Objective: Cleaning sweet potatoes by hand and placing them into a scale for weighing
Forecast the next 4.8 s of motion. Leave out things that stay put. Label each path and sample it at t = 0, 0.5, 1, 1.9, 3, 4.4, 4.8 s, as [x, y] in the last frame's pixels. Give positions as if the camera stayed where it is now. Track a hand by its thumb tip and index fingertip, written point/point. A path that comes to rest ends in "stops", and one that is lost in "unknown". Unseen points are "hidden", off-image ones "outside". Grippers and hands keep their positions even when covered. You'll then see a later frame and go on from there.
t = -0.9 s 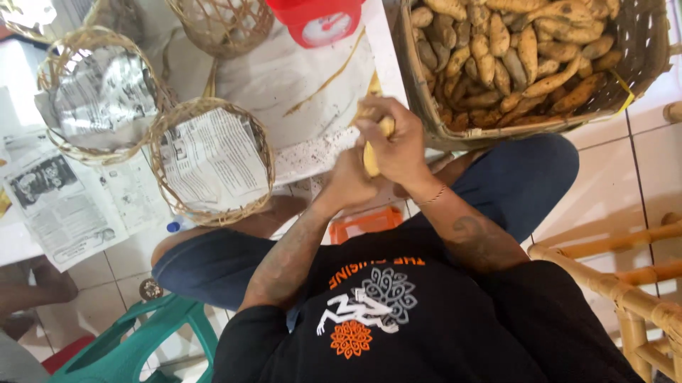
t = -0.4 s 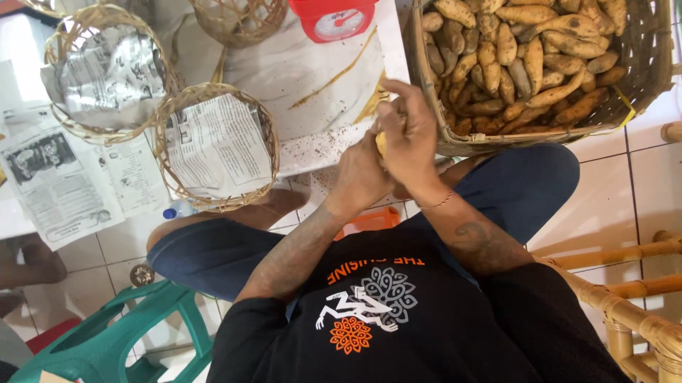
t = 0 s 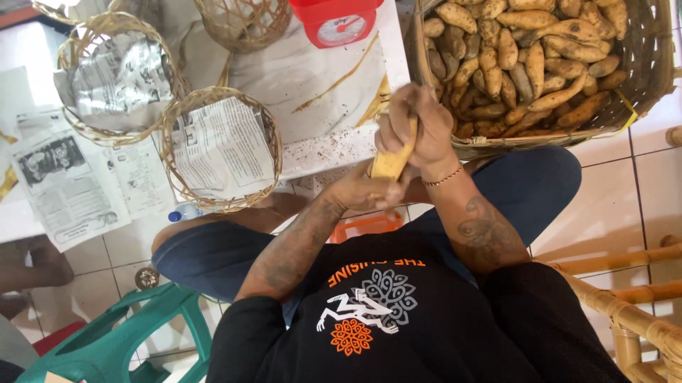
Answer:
yellow sweet potato: [394, 152] [390, 162] [388, 150] [389, 134] [389, 151] [379, 172] [379, 172]
left hand: [401, 193]/[409, 182] [394, 199]/[388, 190] [404, 182]/[395, 169] [392, 168]/[393, 149] [392, 206]/[394, 187] [397, 186]/[390, 177] [397, 196]/[390, 186]
right hand: [425, 95]/[390, 96] [421, 105]/[379, 113] [411, 93]/[376, 98] [363, 128]/[401, 83] [405, 135]/[370, 111] [367, 133]/[352, 134] [396, 105]/[366, 123]

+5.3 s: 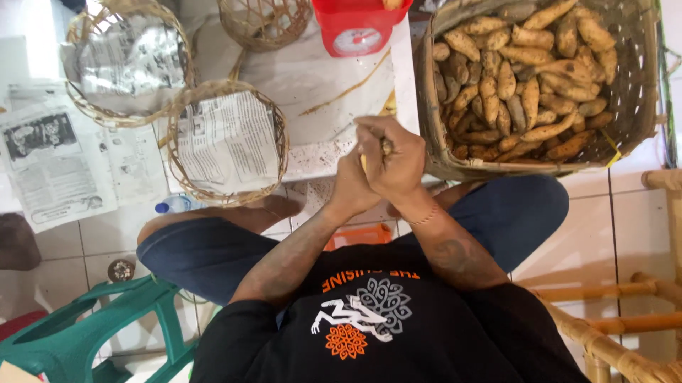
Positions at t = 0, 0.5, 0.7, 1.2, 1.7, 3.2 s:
yellow sweet potato: [376, 152] [382, 133] [377, 165] [383, 142] [386, 144] [341, 153]
left hand: [394, 180]/[383, 166] [391, 171]/[378, 144] [387, 201]/[381, 193] [396, 167]/[380, 144] [400, 168]/[385, 140] [363, 177]/[346, 157]
right hand: [362, 132]/[355, 122] [363, 116]/[379, 97] [370, 128]/[368, 130] [376, 107]/[375, 98] [395, 97]/[391, 89] [343, 168]/[344, 127]

